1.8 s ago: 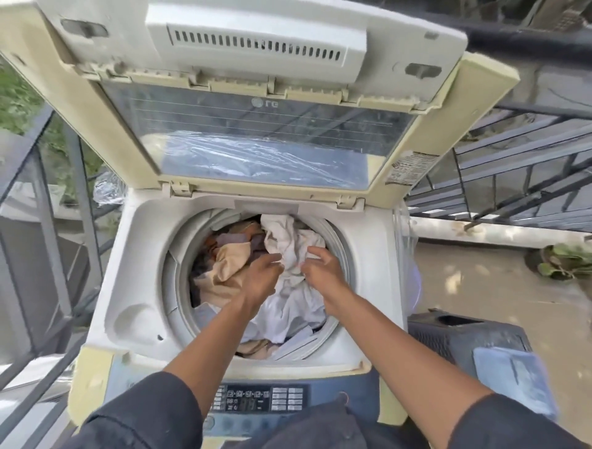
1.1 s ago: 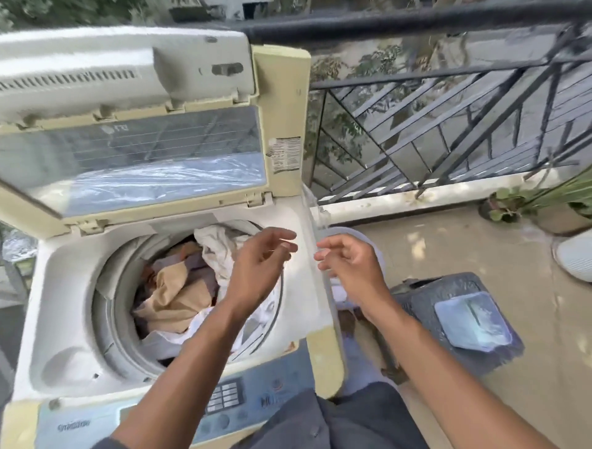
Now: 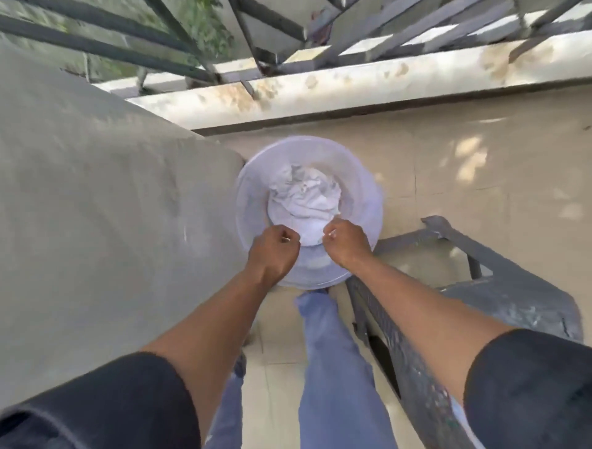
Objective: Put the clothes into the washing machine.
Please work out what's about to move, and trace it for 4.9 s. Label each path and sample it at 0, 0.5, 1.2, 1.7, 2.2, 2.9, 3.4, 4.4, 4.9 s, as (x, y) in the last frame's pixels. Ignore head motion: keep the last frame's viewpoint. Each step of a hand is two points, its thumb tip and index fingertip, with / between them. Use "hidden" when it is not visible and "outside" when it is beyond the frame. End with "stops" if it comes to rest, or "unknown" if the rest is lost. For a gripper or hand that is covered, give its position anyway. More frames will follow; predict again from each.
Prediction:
white garment: (304, 204) (303, 203) (304, 195) (296, 245) hidden hidden hidden hidden hidden
left hand: (293, 242)/(299, 245) (285, 227)/(292, 223) (284, 256)/(279, 240) (309, 352)/(293, 242) unknown
right hand: (327, 238)/(323, 236) (320, 205)/(330, 197) (305, 215)/(314, 214) (261, 346)/(262, 320) unknown

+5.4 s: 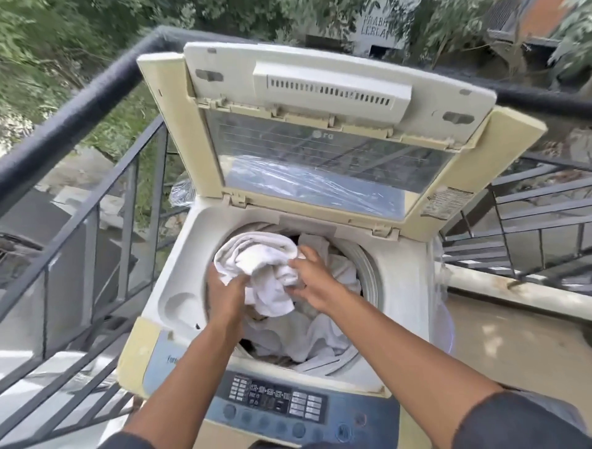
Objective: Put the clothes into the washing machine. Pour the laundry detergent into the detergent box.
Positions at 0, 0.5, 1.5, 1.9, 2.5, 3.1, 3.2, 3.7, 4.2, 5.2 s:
white garment: (261, 268) (268, 259) (290, 276) stops
left hand: (249, 281)/(237, 254) (272, 296)/(261, 268) (289, 227)/(297, 231) (286, 222)/(297, 228) (286, 227)/(290, 239) (285, 248)/(289, 257) (293, 257)/(299, 264) (382, 267)/(385, 270) (560, 345)/(552, 348) (584, 447)/(551, 426)
right hand: (287, 262)/(294, 244) (275, 292)/(269, 266) (321, 240)/(318, 239) (325, 231)/(319, 232) (327, 240)/(320, 246) (337, 260)/(332, 264) (343, 266)/(337, 271) (433, 272)/(423, 271) (573, 372)/(568, 366) outside

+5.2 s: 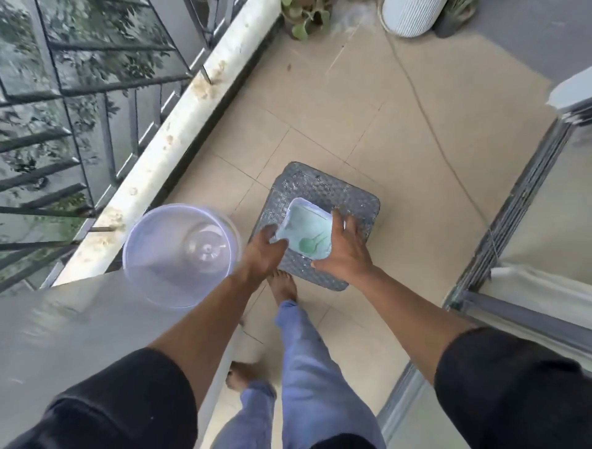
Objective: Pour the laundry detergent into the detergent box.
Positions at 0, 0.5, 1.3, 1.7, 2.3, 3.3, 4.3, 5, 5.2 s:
clear plastic detergent tub: (307, 231) (237, 224) outside outside outside outside outside outside outside
small green scoop: (311, 244) (311, 244) (311, 244) (70, 360) (63, 378) (63, 396) (45, 405) (13, 403) (37, 398)
left hand: (284, 241)/(277, 231) (181, 236)/(184, 243) unknown
right hand: (309, 266)/(333, 213) (252, 270)/(257, 196) unknown

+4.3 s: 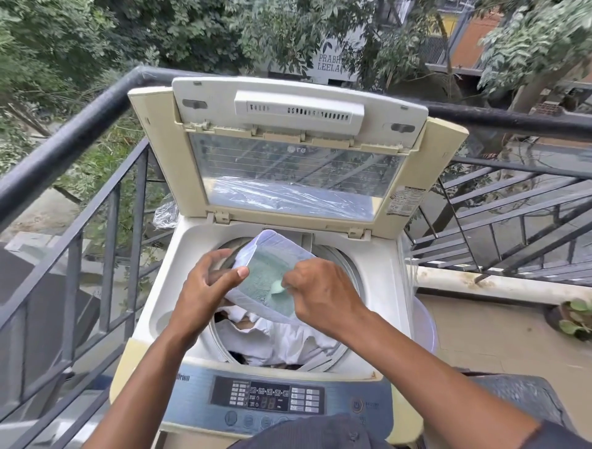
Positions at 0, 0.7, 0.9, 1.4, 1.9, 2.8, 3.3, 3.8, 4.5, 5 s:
clear plastic detergent tub: (270, 276) (271, 275) (268, 277) (268, 282) (267, 279) (251, 278) (253, 280) stops
small green scoop: (278, 288) (282, 272) (281, 282) (275, 305) (270, 284) (284, 248) (287, 248) (295, 248) (313, 247) (297, 251)
left hand: (244, 270)/(234, 252) (251, 264)/(235, 245) (256, 267)/(234, 241) (254, 271)/(232, 251) (242, 270)/(226, 257) (231, 272)/(213, 267) (234, 273)/(213, 266) (236, 275)/(213, 267) (238, 275)/(215, 266) (234, 275)/(213, 262)
right hand: (299, 290)/(291, 290) (299, 275)/(291, 272) (295, 288)/(289, 281) (286, 301)/(283, 294) (299, 288)/(299, 282) (298, 238)/(297, 237) (295, 232)/(293, 228) (304, 234)/(302, 230) (323, 244)/(317, 246) (310, 246)/(306, 238)

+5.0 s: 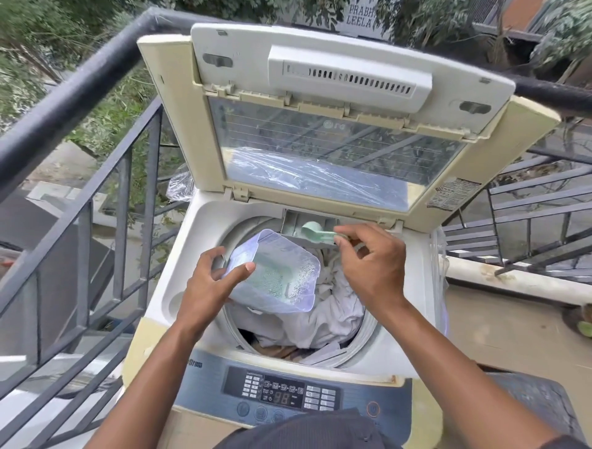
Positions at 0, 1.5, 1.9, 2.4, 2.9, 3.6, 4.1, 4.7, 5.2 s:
clear plastic detergent tub: (275, 272) (266, 263) (267, 264) (265, 267) (268, 268) (269, 267) (276, 272) (316, 277) (432, 292)
small green scoop: (314, 232) (298, 246) (302, 222) (303, 220) (299, 218) (330, 227) (296, 277) outside outside
left hand: (252, 266)/(228, 246) (248, 254)/(224, 247) (249, 257)/(225, 249) (246, 258)/(222, 249) (250, 261)/(225, 252) (251, 262)/(226, 251) (253, 265)/(232, 252) (284, 284)/(281, 275) (418, 286)/(417, 292)
right hand: (338, 239)/(335, 230) (329, 254)/(329, 250) (325, 223)/(323, 222) (318, 214)/(317, 209) (312, 211)/(311, 206) (355, 240)/(343, 236) (322, 272)/(320, 264) (372, 285)/(368, 280) (505, 330)/(480, 344)

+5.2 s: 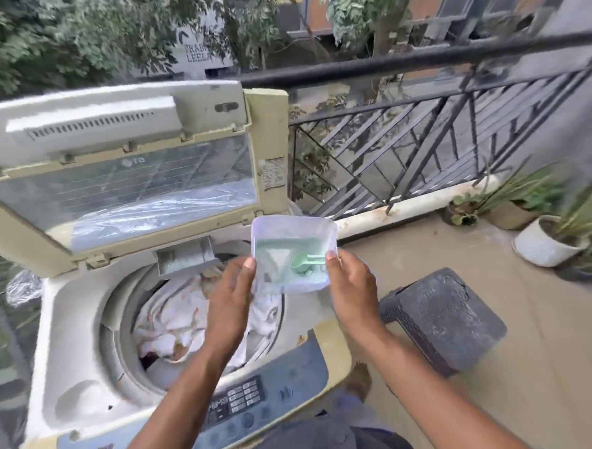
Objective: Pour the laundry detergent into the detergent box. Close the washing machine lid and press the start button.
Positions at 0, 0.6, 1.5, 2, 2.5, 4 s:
clear plastic detergent tub: (294, 253) (418, 247) (456, 309) (457, 310) (458, 306) (458, 306)
left hand: (249, 254)/(261, 259) (411, 241)/(404, 236) (454, 303)/(447, 289) (452, 297)/(438, 284) (422, 260)/(418, 257) (147, 270)/(170, 274)
right hand: (333, 251)/(327, 271) (469, 251)/(455, 251) (483, 308)/(480, 310) (476, 317)/(485, 319) (448, 269)/(454, 262) (206, 267)/(203, 267)

